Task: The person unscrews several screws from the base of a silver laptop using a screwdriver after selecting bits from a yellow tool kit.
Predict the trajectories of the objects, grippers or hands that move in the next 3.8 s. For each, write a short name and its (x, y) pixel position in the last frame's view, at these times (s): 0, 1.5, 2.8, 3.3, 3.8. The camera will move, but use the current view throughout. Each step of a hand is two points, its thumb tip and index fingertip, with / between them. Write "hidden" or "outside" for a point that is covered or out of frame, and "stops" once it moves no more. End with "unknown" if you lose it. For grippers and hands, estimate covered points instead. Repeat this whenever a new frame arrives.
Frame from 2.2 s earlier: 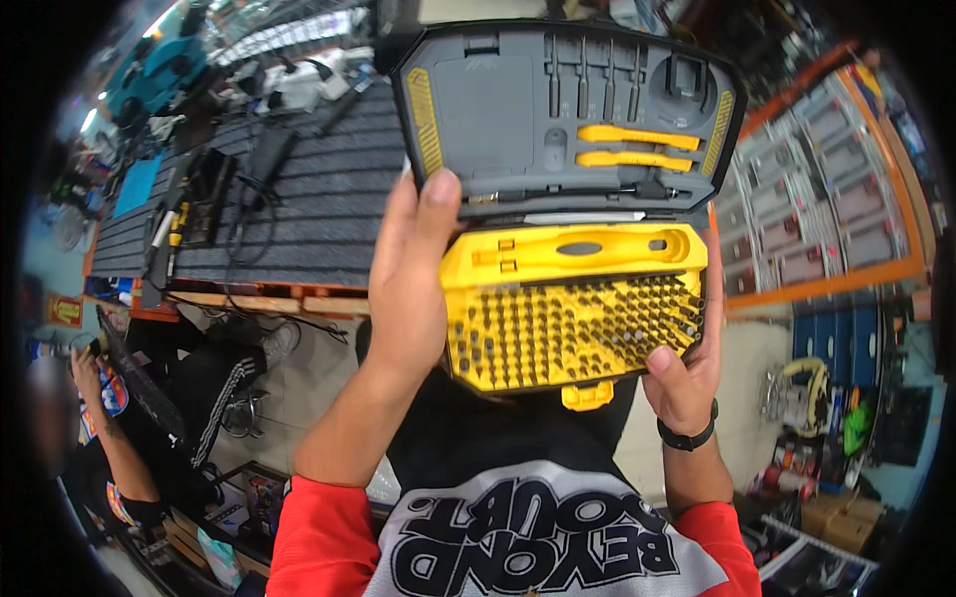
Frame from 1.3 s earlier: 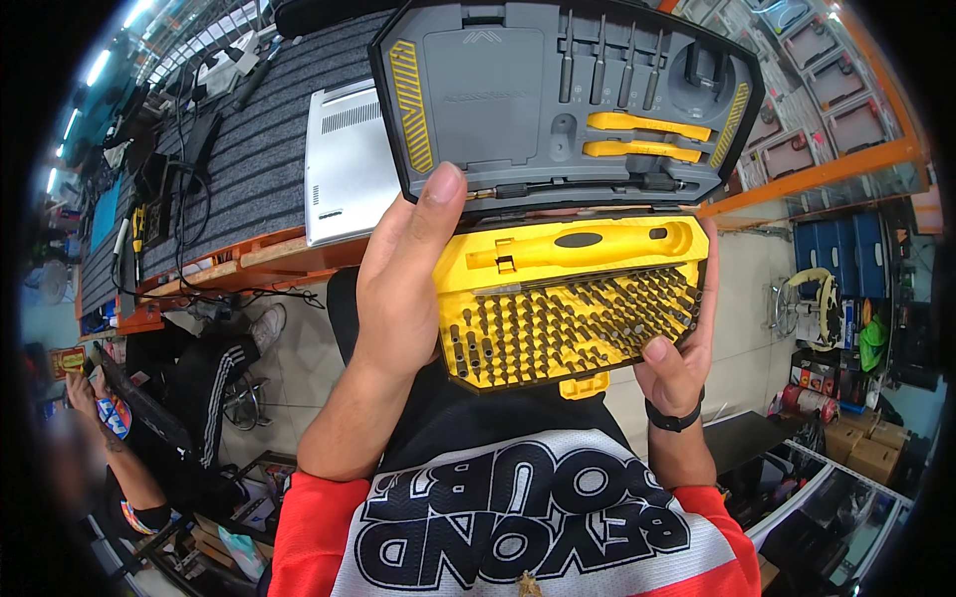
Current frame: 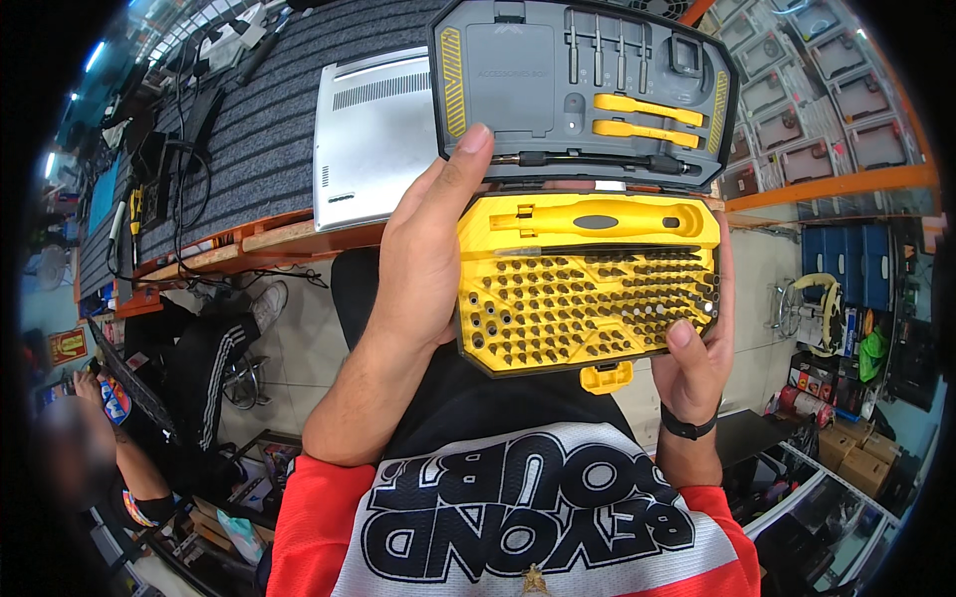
left hand: (467, 125)/(521, 135) (479, 129)/(528, 145) (489, 129)/(523, 145) (488, 128)/(526, 144) (482, 135)/(516, 145)

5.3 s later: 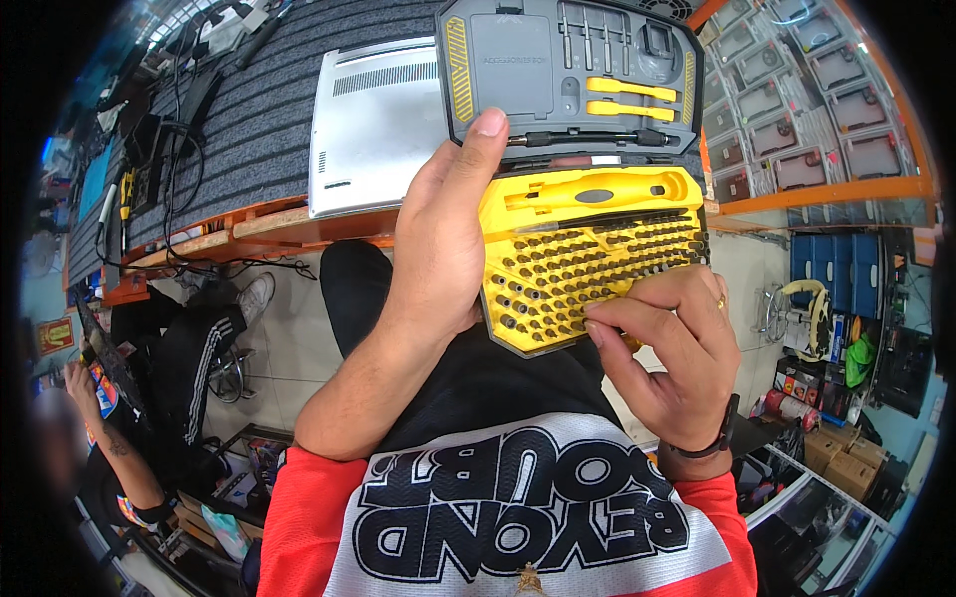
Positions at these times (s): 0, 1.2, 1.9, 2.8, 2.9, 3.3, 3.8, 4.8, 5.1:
right hand: (604, 332)/(605, 310) (583, 360)/(595, 331) (594, 354)/(600, 326) (592, 357)/(594, 333) unknown

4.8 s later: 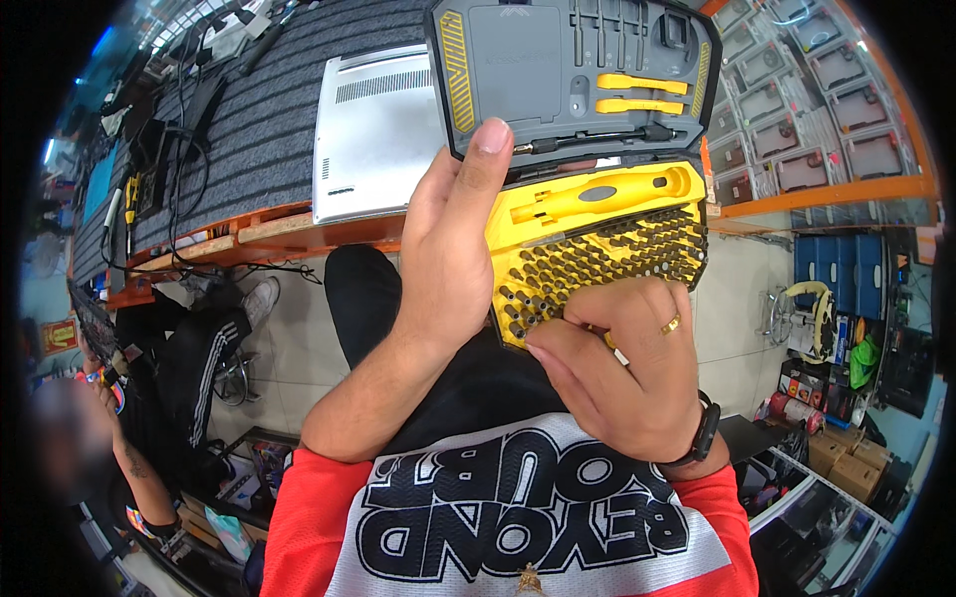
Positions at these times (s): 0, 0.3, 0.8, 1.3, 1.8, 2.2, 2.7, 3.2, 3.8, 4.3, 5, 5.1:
yellow and gray tool kit case: (586, 170) (580, 166) (413, 133) (362, 165) (322, 202) (311, 218) (307, 228) (305, 234) (319, 224) (325, 242) stops
small metal screwdriver bit: (526, 342) (537, 349) (668, 89) (594, 42) (601, 44) (599, 45) (593, 47) (595, 49) (580, 32) (506, 41) stops
left hand: (484, 118)/(538, 130) (481, 119)/(530, 127) (254, 164)/(323, 131) (232, 182)/(258, 167) (220, 195)/(198, 191) (213, 220)/(190, 201) (205, 235)/(185, 214) (196, 240)/(179, 223) (207, 240)/(183, 231) (211, 250)/(183, 250) (214, 258)/(186, 247) (214, 258)/(185, 246)
right hand: (566, 359)/(551, 329) (575, 378)/(576, 347) (693, 105)/(682, 93) (604, 37)/(615, 36) (614, 46)/(611, 37) (612, 46)/(610, 37) (605, 46)/(605, 38) (606, 48)/(608, 41) (592, 37)/(585, 26) (525, 42)/(523, 33) stops

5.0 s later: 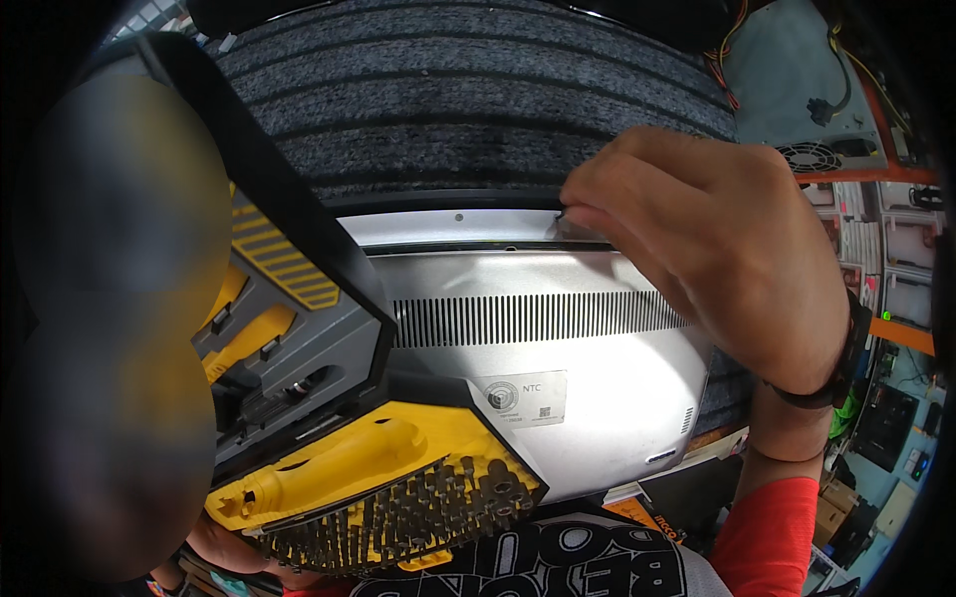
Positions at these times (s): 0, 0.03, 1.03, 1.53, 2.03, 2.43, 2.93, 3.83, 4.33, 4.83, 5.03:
yellow and gray tool kit case: (291, 418) (291, 418) (286, 418) (279, 419) (274, 417) (284, 358) (365, 446) outside outside (545, 593) (546, 593)
small metal screwdriver bit: (562, 215) (562, 215) (555, 219) (598, 255) (653, 306) (702, 357) (755, 595) outside outside hidden hidden
left hand: (177, 489)/(140, 463) (177, 490)/(139, 463) (172, 493)/(131, 467) (162, 488)/(132, 457) (155, 491)/(139, 448) (157, 451)/(178, 376) (198, 522)/(252, 430) outside/(466, 590) outside outside/(468, 550) outside/(460, 549)
right hand: (611, 219)/(615, 201) (611, 220)/(615, 202) (609, 248)/(585, 200) (654, 213)/(644, 201) (647, 240)/(653, 237) (748, 347)/(728, 317) (787, 587)/(791, 569) outside outside outside outside

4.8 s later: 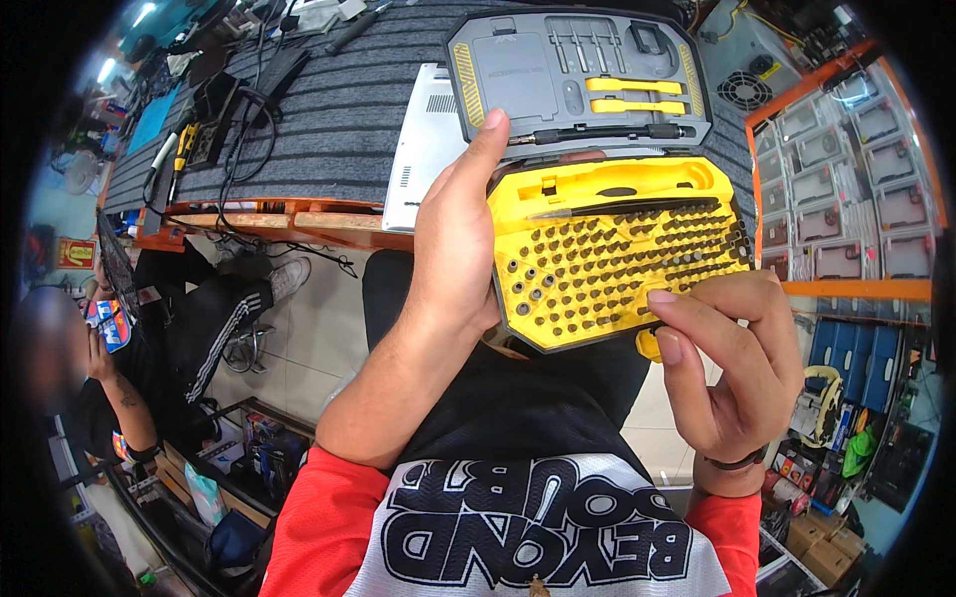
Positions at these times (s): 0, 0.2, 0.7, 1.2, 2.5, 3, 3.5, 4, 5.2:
yellow and gray tool kit case: (600, 164) (601, 162) (598, 163) (602, 165) (584, 143) (570, 153) (352, 127) (295, 151) (258, 188)
small metal screwdriver bit: hidden hidden hidden hidden (574, 332) (681, 313) (698, 133) (678, 115) (678, 117)
left hand: (494, 114)/(562, 124) (494, 115)/(558, 125) (500, 124)/(555, 132) (501, 127)/(558, 133) (456, 97)/(530, 93) (471, 107)/(527, 114) (256, 167)/(293, 136) (243, 164)/(297, 134) (215, 197)/(234, 177)
right hand: (660, 335)/(664, 300) (654, 331)/(655, 300) (619, 348)/(618, 295) (614, 337)/(610, 276) (606, 347)/(604, 328) (694, 311)/(723, 296) (715, 143)/(705, 126) (691, 111)/(694, 106) (694, 115)/(693, 104)

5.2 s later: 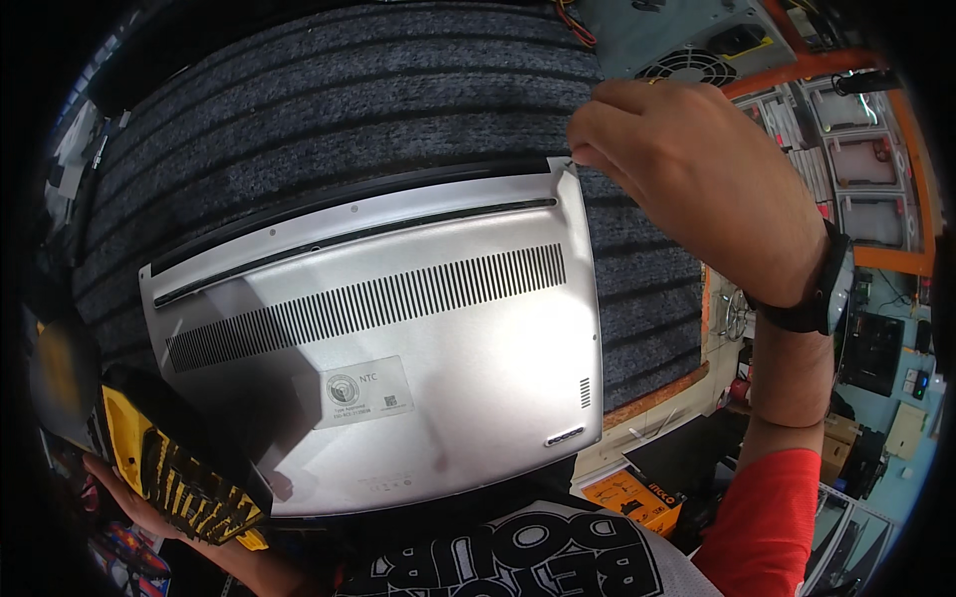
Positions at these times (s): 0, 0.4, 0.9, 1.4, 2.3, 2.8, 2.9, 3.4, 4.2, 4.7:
yellow and gray tool kit case: (119, 425) (119, 425) (119, 426) (118, 415) (136, 469) (150, 351) (143, 345) (106, 430) (242, 52) (273, 58)
left hand: (100, 474)/(97, 425) (112, 483)/(99, 434) (107, 467)/(103, 419) (107, 466)/(105, 418) (99, 488)/(94, 433) (103, 431)/(112, 370) (102, 427)/(114, 362) (94, 483)/(94, 422) (147, 60)/(187, 41) (193, 66)/(208, 56)
right hand: (601, 152)/(600, 133) (603, 164)/(601, 140) (617, 168)/(596, 143) (612, 163)/(599, 135) (587, 166)/(585, 137) (655, 200)/(606, 176) (502, 310)/(342, 324) (117, 460)/(99, 405) (700, 317)/(658, 312) (629, 378)/(613, 344)

